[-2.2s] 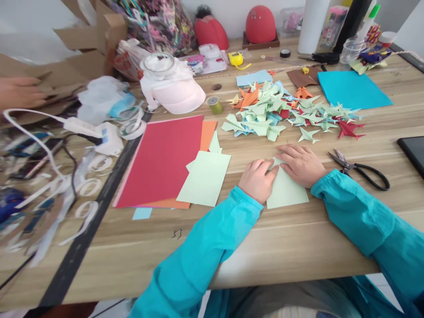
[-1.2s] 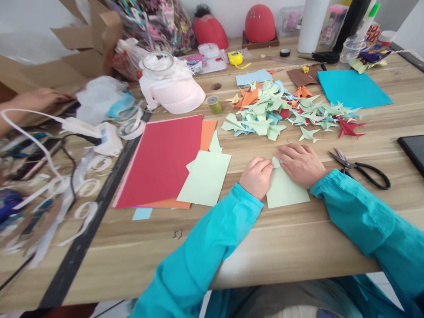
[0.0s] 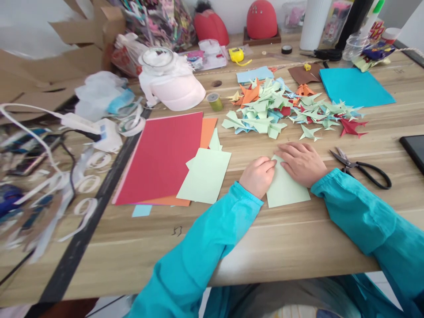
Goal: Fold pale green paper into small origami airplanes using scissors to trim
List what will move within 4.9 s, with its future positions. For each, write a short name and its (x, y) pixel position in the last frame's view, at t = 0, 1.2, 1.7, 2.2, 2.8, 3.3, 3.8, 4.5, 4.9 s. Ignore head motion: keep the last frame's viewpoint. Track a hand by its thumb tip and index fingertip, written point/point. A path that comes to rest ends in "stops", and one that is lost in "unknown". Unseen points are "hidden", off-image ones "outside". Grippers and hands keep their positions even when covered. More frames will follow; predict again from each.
left hand: (274, 168)/(278, 167) (271, 169)/(275, 168) (272, 168)/(274, 169) (272, 169)/(274, 169) (273, 169)/(274, 169) (273, 169)/(274, 168) (265, 178)/(271, 172) (256, 191)/(267, 183) (277, 167)/(270, 164)

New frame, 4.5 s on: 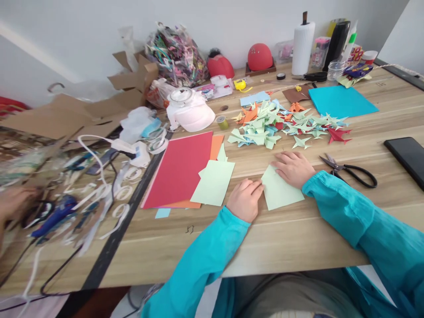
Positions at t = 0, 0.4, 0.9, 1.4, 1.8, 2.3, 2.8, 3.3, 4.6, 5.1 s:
pale green paper with folded pointed tip: (280, 188) (281, 186) (284, 175) (282, 176) (283, 180) (284, 194) (285, 187) (277, 171) (262, 139) (250, 139)
left hand: (255, 193)/(264, 187) (274, 173)/(268, 171) (281, 161)/(278, 161) (280, 164)/(277, 162) (278, 159)/(278, 164) (282, 167)/(277, 176) (276, 168)/(278, 170) unknown
right hand: (277, 169)/(271, 164) (278, 168)/(271, 160) (280, 157)/(286, 163) (277, 162)/(282, 164) (277, 168)/(282, 167) (277, 163)/(289, 171) (282, 156)/(291, 164) (291, 141)/(299, 153) (272, 162)/(274, 171) (271, 166)/(272, 170)

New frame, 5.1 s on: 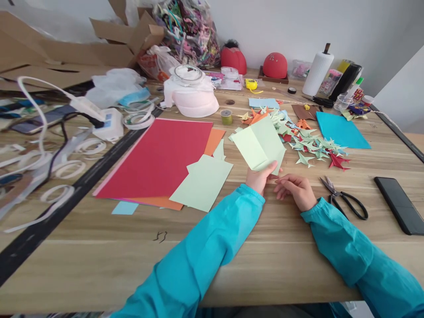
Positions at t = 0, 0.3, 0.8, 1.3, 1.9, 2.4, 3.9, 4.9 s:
pale green paper with folded pointed tip: (261, 146) (271, 149) (260, 145) (271, 149) (274, 149) (279, 149) (283, 206) (276, 198)
left hand: (280, 162)/(275, 157) (287, 167)/(282, 164) (279, 162)/(275, 159) (284, 167)/(281, 161) (287, 173)/(283, 171) (283, 171)/(282, 175) (291, 179)/(284, 178) (279, 165)/(273, 166)
right hand: (279, 181)/(276, 184) (280, 178)/(278, 188) (279, 179)/(276, 186) (278, 179)/(279, 187) (288, 172)/(288, 182) (300, 164)/(297, 173) (288, 178)/(291, 181) (290, 180)/(293, 182)

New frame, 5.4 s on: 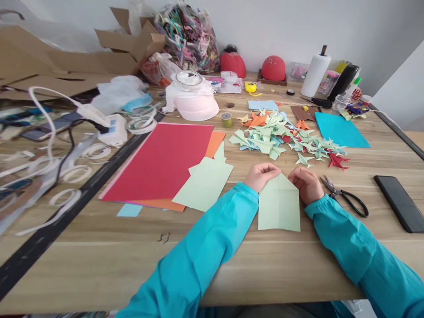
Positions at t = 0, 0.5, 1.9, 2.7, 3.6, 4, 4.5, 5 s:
pale green paper with folded pointed tip: (279, 203) (282, 206) (285, 208) (282, 190) (280, 198) (280, 199) (275, 199) (275, 200)
left hand: (283, 171)/(279, 173) (285, 175)/(283, 176) (288, 181)/(281, 182) (284, 174)/(278, 171) (275, 180)/(277, 180) (275, 181)/(276, 179) (276, 181)/(275, 181) (277, 178)/(278, 176)
right hand: (294, 172)/(293, 178) (287, 177)/(291, 180) (288, 173)/(291, 176) (287, 174)/(290, 174) (284, 180)/(289, 182) (285, 180)/(289, 182) (280, 190)/(280, 188) (281, 195)/(277, 182)

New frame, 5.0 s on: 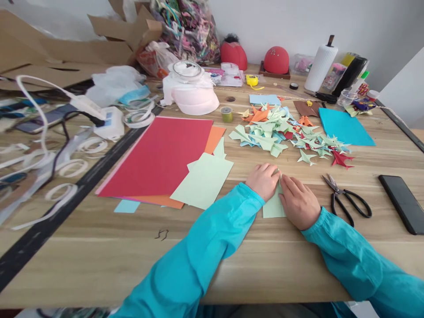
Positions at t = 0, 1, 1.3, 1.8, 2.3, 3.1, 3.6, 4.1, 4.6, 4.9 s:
right hand: (282, 193)/(279, 180) (277, 209)/(280, 183) stops

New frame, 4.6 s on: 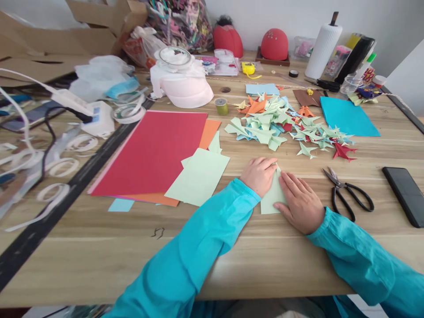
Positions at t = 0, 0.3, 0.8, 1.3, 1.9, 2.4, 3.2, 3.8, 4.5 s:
left hand: (273, 171)/(278, 168) (277, 177)/(279, 167) (277, 178)/(279, 168) (278, 181)/(279, 167) (279, 180)/(279, 168) (280, 180)/(281, 167) (279, 180)/(280, 168) (281, 182)/(280, 175) (278, 184)/(280, 179)
right hand: (275, 204)/(279, 178) (275, 204)/(278, 178) (275, 203)/(278, 178) (275, 204)/(279, 178) (272, 203)/(279, 174) (276, 206)/(284, 179) (279, 187)/(282, 172) (276, 191)/(279, 167) (272, 189)/(276, 165)

